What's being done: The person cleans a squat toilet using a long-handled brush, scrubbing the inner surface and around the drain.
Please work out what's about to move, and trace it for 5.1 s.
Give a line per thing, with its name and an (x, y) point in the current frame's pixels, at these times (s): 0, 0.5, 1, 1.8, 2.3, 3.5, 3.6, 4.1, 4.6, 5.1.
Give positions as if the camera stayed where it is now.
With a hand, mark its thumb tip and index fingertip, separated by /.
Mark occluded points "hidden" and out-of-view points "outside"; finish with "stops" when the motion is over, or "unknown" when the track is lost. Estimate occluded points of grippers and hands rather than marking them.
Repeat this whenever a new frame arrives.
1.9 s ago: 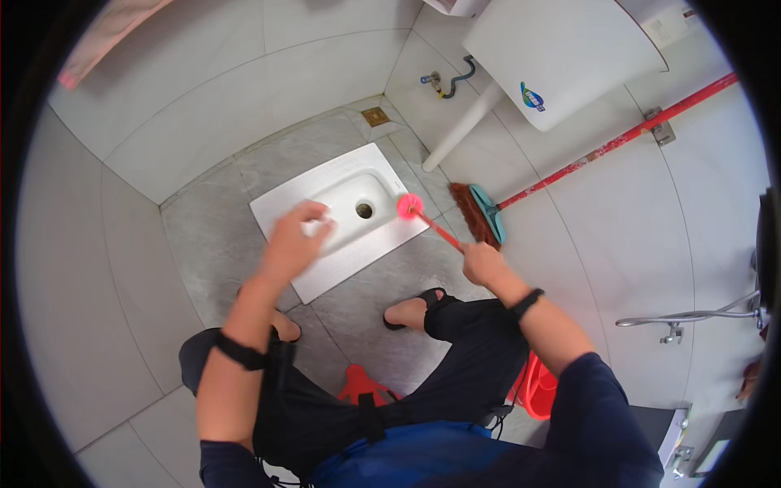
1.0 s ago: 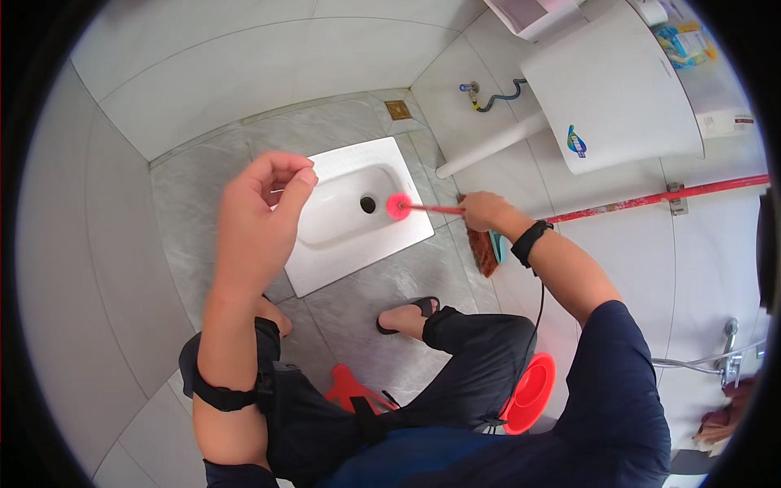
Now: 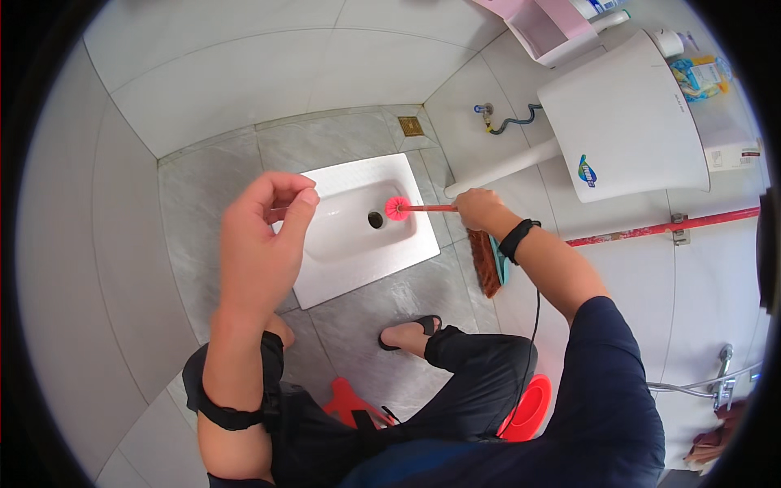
toilet brush with pink head and red handle: (430, 209) (410, 227) (377, 241) (366, 241) (355, 254) (347, 269) (368, 270) (387, 259) (375, 254) (393, 255)
left hand: (310, 188)/(310, 187) (307, 196)/(306, 193) (306, 189)/(304, 187) (303, 179)/(305, 177) (309, 180)/(309, 180) (281, 177)/(285, 177) (279, 173)/(283, 175) (286, 171)/(290, 171) (291, 168)/(295, 169) (279, 168)/(283, 169)
right hand: (470, 211)/(469, 209) (442, 231)/(436, 229) (407, 268)/(404, 260) (403, 269)/(404, 259) (371, 291)/(370, 280) (387, 304)/(382, 289) (413, 291)/(406, 283) (423, 277)/(418, 274) (409, 280)/(406, 273) (443, 264)/(444, 259)

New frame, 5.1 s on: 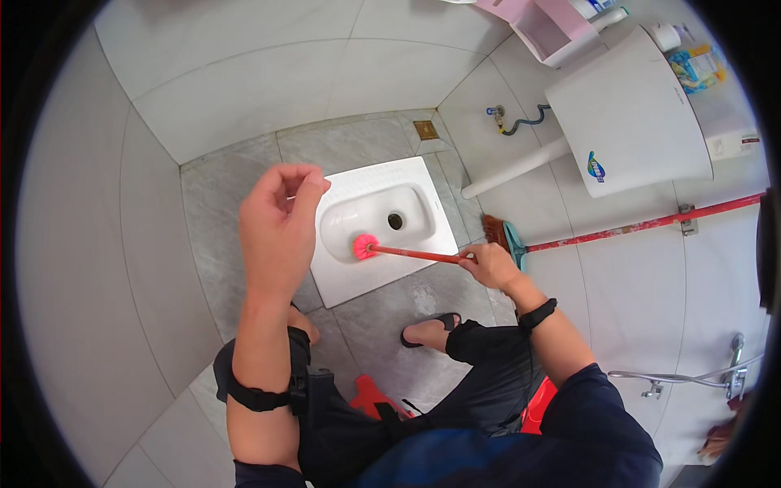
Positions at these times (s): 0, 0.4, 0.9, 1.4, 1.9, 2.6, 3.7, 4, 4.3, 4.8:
toilet brush with pink head and red handle: (414, 254) (420, 246) (415, 260) (407, 258) (400, 257) (408, 224) (415, 242) (388, 244) (420, 232) (394, 247)
left hand: (314, 169)/(317, 171) (307, 170)/(309, 170) (322, 168)/(324, 169) (328, 164)/(330, 165) (311, 166)/(311, 168) (329, 168)/(332, 172) (333, 171)/(334, 173) (331, 175)/(331, 176) (341, 188)/(342, 188) (330, 182)/(331, 182)
right hand: (462, 260)/(463, 256) (438, 260)/(438, 255) (452, 269)/(450, 263) (454, 267)/(450, 265) (443, 262)/(443, 256) (438, 231)/(439, 230) (447, 253)/(445, 249) (412, 267)/(412, 264) (428, 249)/(426, 251) (420, 278)/(420, 275)

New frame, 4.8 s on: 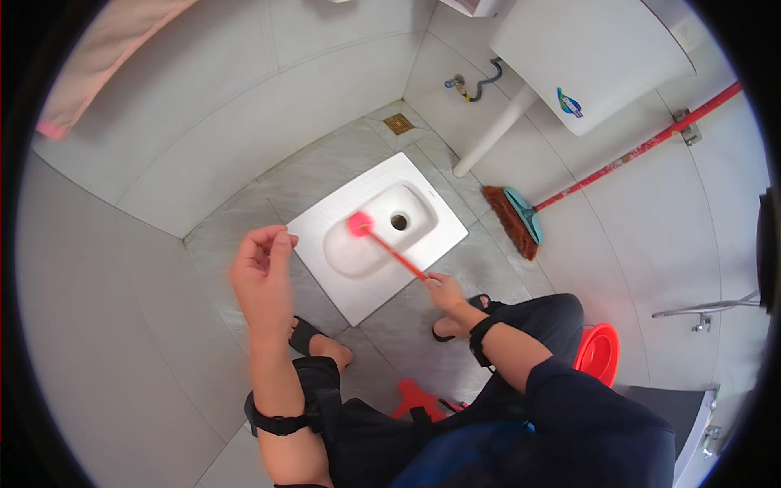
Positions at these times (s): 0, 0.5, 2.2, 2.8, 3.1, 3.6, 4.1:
toilet brush with pink head and red handle: (394, 254) (428, 222) (370, 232) (415, 195) (393, 204) (409, 198) (417, 208)
left hand: (282, 231)/(285, 230) (268, 234)/(271, 233) (371, 274)/(366, 260) (394, 299)/(388, 275) (407, 295)/(402, 270) (398, 299)/(392, 273) (413, 290)/(406, 265)
right hand: (428, 276)/(429, 272) (448, 255)/(445, 259) (424, 254)/(432, 256) (429, 231)/(438, 238) (443, 223)/(455, 229) (423, 235)/(435, 249) (419, 250)/(428, 256)

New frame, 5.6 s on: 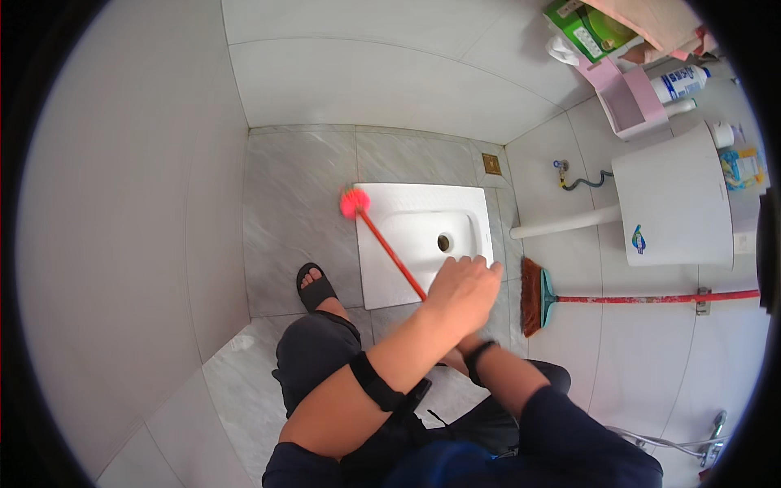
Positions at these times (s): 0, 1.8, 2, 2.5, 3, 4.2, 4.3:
toilet brush with pink head and red handle: (389, 253) (421, 205) (383, 232) (387, 248) (406, 247) (440, 201) (437, 197)
left hand: (494, 292)/(494, 272) (491, 298)/(494, 283) (504, 294)/(503, 279) (507, 301)/(504, 287) (508, 304)/(506, 291) (490, 327)/(488, 315) (488, 331)/(485, 324)
right hand: (424, 319)/(428, 302) (424, 259)/(432, 270) (428, 269)/(439, 276) (442, 296)/(448, 297) (449, 302)/(452, 298) (472, 228)/(477, 223) (473, 223)/(477, 218)

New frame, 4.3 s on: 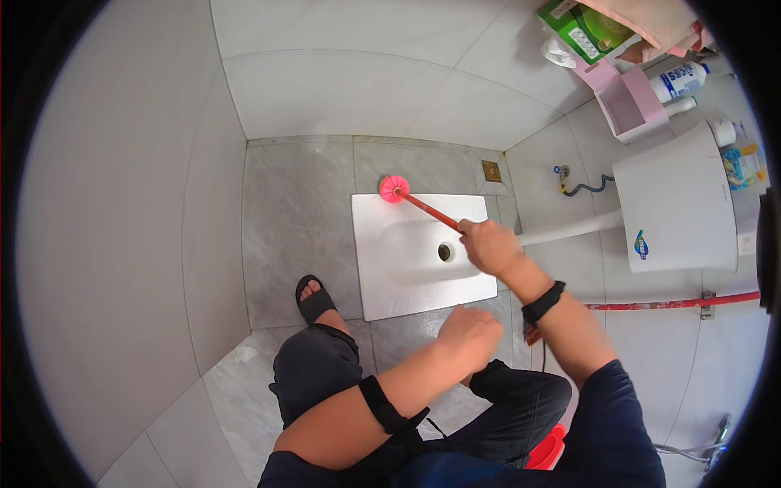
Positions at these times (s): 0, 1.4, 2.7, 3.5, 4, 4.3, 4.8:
toilet brush with pink head and red handle: (431, 211) (421, 204) (427, 213) (430, 206) (430, 208) (417, 227) (441, 220)
left hand: (484, 345)/(480, 338) (476, 343)/(480, 334) outside/(602, 450) (467, 372)/(481, 359) (473, 380)/(478, 359) (467, 377)/(477, 356) (463, 377)/(475, 355)
right hand: (467, 236)/(471, 231) (463, 223)/(461, 220) (451, 239)/(451, 240) (455, 237)/(453, 232) (453, 235)/(448, 231) (441, 252)/(437, 249) (483, 243)/(479, 240)

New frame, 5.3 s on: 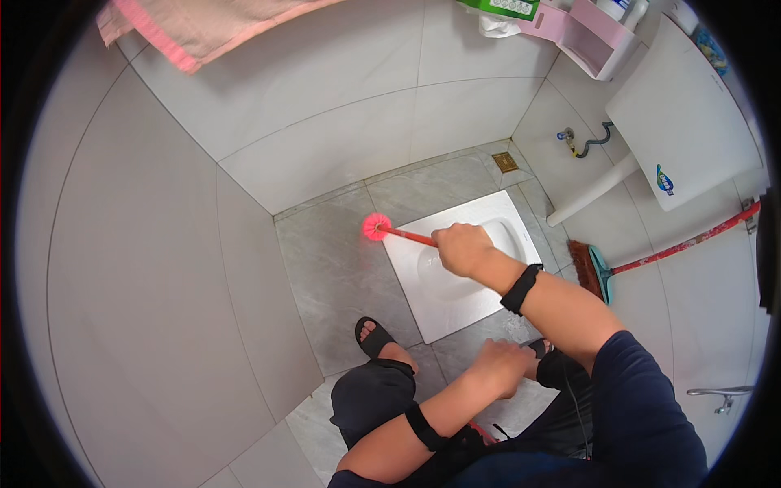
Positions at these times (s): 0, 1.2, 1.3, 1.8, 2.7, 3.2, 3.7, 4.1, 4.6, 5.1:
toilet brush with pink head and red handle: (411, 237) (401, 248) (414, 262) (542, 357) (499, 382) (556, 346) (580, 333) (528, 369) (552, 352) (510, 367)
left hand: (506, 375)/(519, 360) (514, 398)/(522, 383) (513, 395)/(523, 378) (487, 311)/(490, 295) (414, 304)/(411, 294) (413, 307)/(411, 297) (415, 308)/(412, 299) (415, 309)/(412, 300) (477, 338)/(482, 315) (535, 377)/(525, 376)
right hand: (447, 251)/(442, 246) (437, 276)/(436, 269) (455, 290)/(454, 283) (563, 386)/(563, 378) (536, 401)/(538, 394) (576, 373)/(576, 370) (592, 356)/(590, 352) (543, 404)/(548, 393) (571, 375)/(569, 371) (549, 396)/(549, 389)

